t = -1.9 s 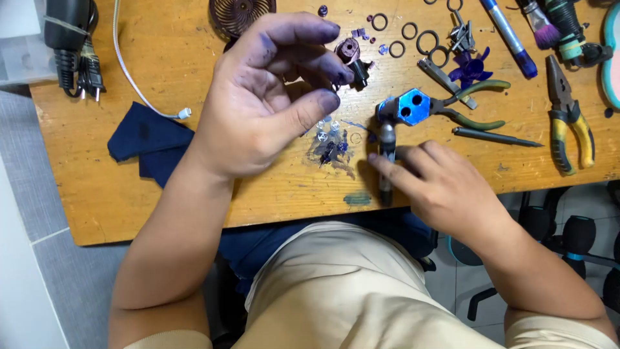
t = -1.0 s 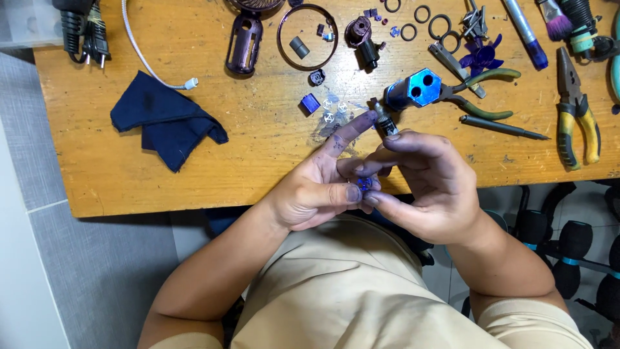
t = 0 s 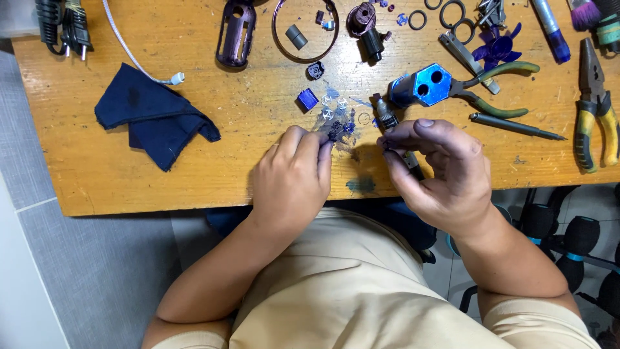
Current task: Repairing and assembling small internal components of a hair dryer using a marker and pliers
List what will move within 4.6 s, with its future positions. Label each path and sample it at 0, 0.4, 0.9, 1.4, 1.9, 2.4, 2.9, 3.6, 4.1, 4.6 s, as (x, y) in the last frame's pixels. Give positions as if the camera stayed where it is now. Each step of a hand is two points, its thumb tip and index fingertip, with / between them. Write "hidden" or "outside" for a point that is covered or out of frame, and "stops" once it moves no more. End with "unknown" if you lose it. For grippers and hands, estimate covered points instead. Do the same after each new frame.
small purple wheel with metal shaft: (384, 143) (412, 60) (395, 51) (392, 48) (388, 50) (388, 48) (388, 56) (387, 65) (387, 60) (402, 50)
small dark purple cylindrical part: (333, 136) (377, 75) (377, 49) (375, 49) (374, 49) (374, 47) (373, 47) (374, 54) (363, 54) (376, 76)
left hand: (328, 148)/(322, 144) (361, 83)/(362, 74) (361, 56)/(363, 49) (357, 67)/(363, 54) (355, 66)/(363, 54) (354, 67)/(361, 55) (360, 79)/(362, 63) (358, 63)/(363, 54) (347, 67)/(347, 52) (361, 88)/(361, 74)
right hand: (390, 157)/(424, 128) (408, 71)/(471, 2) (396, 71)/(454, 1) (388, 67)/(432, 14) (388, 65)/(426, 19) (387, 66)/(421, 22) (389, 79)/(382, 50) (388, 88)/(424, 16) (396, 81)/(445, 5) (402, 82)/outside

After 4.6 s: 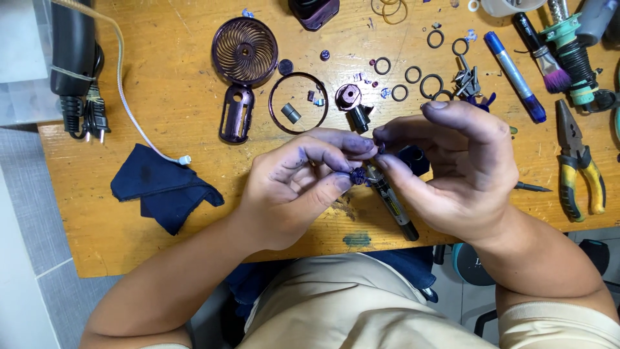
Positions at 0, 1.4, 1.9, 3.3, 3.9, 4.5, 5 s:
small purple wheel with metal shaft: (380, 147) (375, 168) (374, 169) (367, 149) (367, 154) stops
small dark purple cylindrical part: (356, 176) (356, 159) (358, 160) (363, 138) (361, 141) (360, 142) (361, 147)
left hand: (346, 179)/(344, 172) (345, 157)/(344, 149) (345, 156)/(345, 151) (350, 158)/(355, 128) (351, 161)/(357, 133) (351, 163)/(356, 135) (348, 165)/(356, 140)
right hand: (383, 169)/(435, 113) (368, 183)/(395, 163) (367, 180)/(420, 170) (374, 161)/(373, 149) (374, 158)/(373, 145) (372, 159)/(370, 150) (368, 168)/(370, 152)

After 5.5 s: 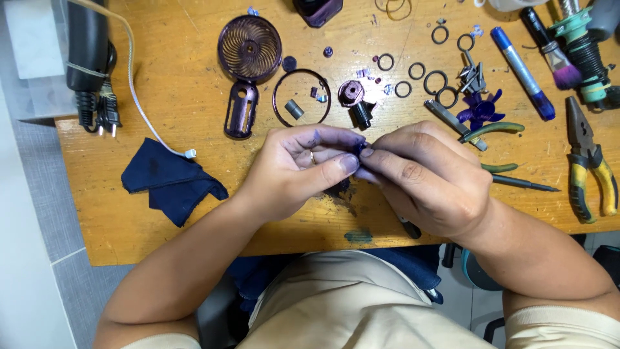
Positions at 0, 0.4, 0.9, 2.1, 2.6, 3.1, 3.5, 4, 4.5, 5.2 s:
small purple wheel with metal shaft: (360, 152) (359, 153) (359, 155) (366, 164) (366, 164) (365, 165) (365, 164) (365, 162) (365, 162) (359, 154)
left hand: (349, 165)/(360, 143) (349, 164)/(357, 144) (351, 164)/(357, 133) (353, 172)/(359, 144) (353, 171)/(359, 147) (355, 172)/(359, 149) (354, 172)/(360, 151) (353, 172)/(357, 151) (355, 172)/(358, 150) (348, 164)/(347, 135)
right hand: (361, 168)/(365, 152) (364, 174)/(364, 159) (371, 167)/(364, 156) (370, 166)/(368, 133) (368, 168)/(366, 141) (367, 169)/(366, 144) (366, 168)/(366, 143) (367, 168)/(367, 143) (369, 168)/(367, 143) (360, 163)/(375, 138)

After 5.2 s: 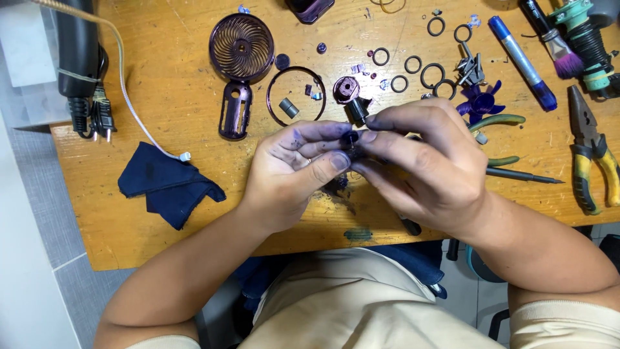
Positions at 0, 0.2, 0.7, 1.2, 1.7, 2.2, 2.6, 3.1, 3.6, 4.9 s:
small purple wheel with metal shaft: (353, 151) (354, 151) (355, 163) (354, 166) (352, 169) (350, 169) (352, 169) (352, 169) (349, 166) (347, 142)
small dark purple cylindrical part: (350, 139) (353, 141) (350, 153) (348, 157) (349, 158) (346, 158) (348, 159) (349, 159) (345, 156) (342, 137)
left hand: (342, 162)/(342, 132) (343, 164)/(347, 133) (336, 153)/(355, 137) (340, 163)/(351, 144) (337, 162)/(353, 144) (343, 157)/(356, 145) (343, 158)/(356, 144) (339, 161)/(350, 137) (337, 156)/(351, 140) (329, 140)/(346, 125)
right hand: (352, 160)/(367, 135) (356, 158)/(359, 142) (362, 170)/(362, 150) (352, 175)/(362, 146) (348, 178)/(368, 152) (354, 172)/(354, 155) (355, 173)/(357, 156) (348, 178)/(370, 157) (349, 174)/(364, 146) (400, 139)/(392, 108)

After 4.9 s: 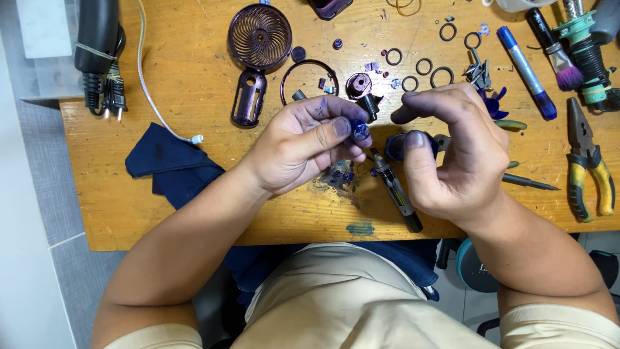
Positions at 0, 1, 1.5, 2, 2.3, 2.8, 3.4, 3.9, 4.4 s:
black and grey permanent marker: (396, 191) (386, 191) (486, 129) (471, 133) (453, 144) (444, 153) (445, 159) (451, 161) (451, 160)
small purple wheel with metal shaft: (361, 133) (345, 119) (327, 85) (338, 103) (342, 112) (342, 114) (346, 116) stops
small dark purple cylindrical part: (356, 127) (340, 113) (322, 80) (332, 99) (336, 107) (337, 109) (339, 110) stops
left hand: (344, 129)/(361, 117) (329, 119)/(342, 100) (309, 90)/(320, 64) (322, 106)/(331, 85) (327, 113)/(337, 95) (329, 115)/(340, 97) (331, 115)/(341, 99) stops
right hand: (415, 130)/(409, 100) (395, 220)/(396, 204) (442, 126)/(462, 126) (436, 146)/(468, 113) (421, 159)/(436, 124) (411, 166)/(429, 134) (413, 172)/(431, 140) (415, 173)/(432, 142) (417, 167)/(438, 141)

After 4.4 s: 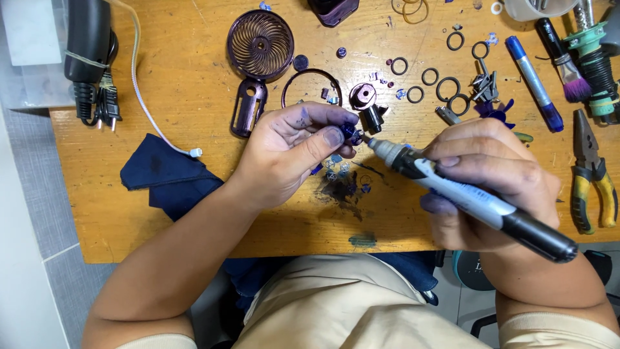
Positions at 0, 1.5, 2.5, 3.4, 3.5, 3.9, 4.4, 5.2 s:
black and grey permanent marker: (470, 198) (473, 201) (477, 197) (475, 202) (467, 203) (477, 193) (557, 84) (494, 83)
small purple wheel with metal shaft: (355, 138) (356, 143) (358, 144) (354, 141) (354, 141) (356, 142) (393, 176) hidden
small dark purple cylindrical part: (348, 131) (350, 135) (351, 138) (347, 135) (347, 135) (349, 136) (374, 172) (439, 177)
left hand: (339, 136)/(351, 120) (341, 140)/(352, 124) (341, 144)/(352, 126) (337, 141)/(351, 124) (337, 140)/(349, 124) (338, 142)/(348, 124) (379, 184)/(381, 165) (414, 195)/(432, 179)
right hand: (429, 194)/(451, 169) (436, 203)/(453, 171) (440, 198)/(456, 169) (441, 206)/(454, 172) (431, 208)/(446, 175) (440, 196)/(455, 165) (542, 79)/(550, 61) (494, 78)/(477, 78)

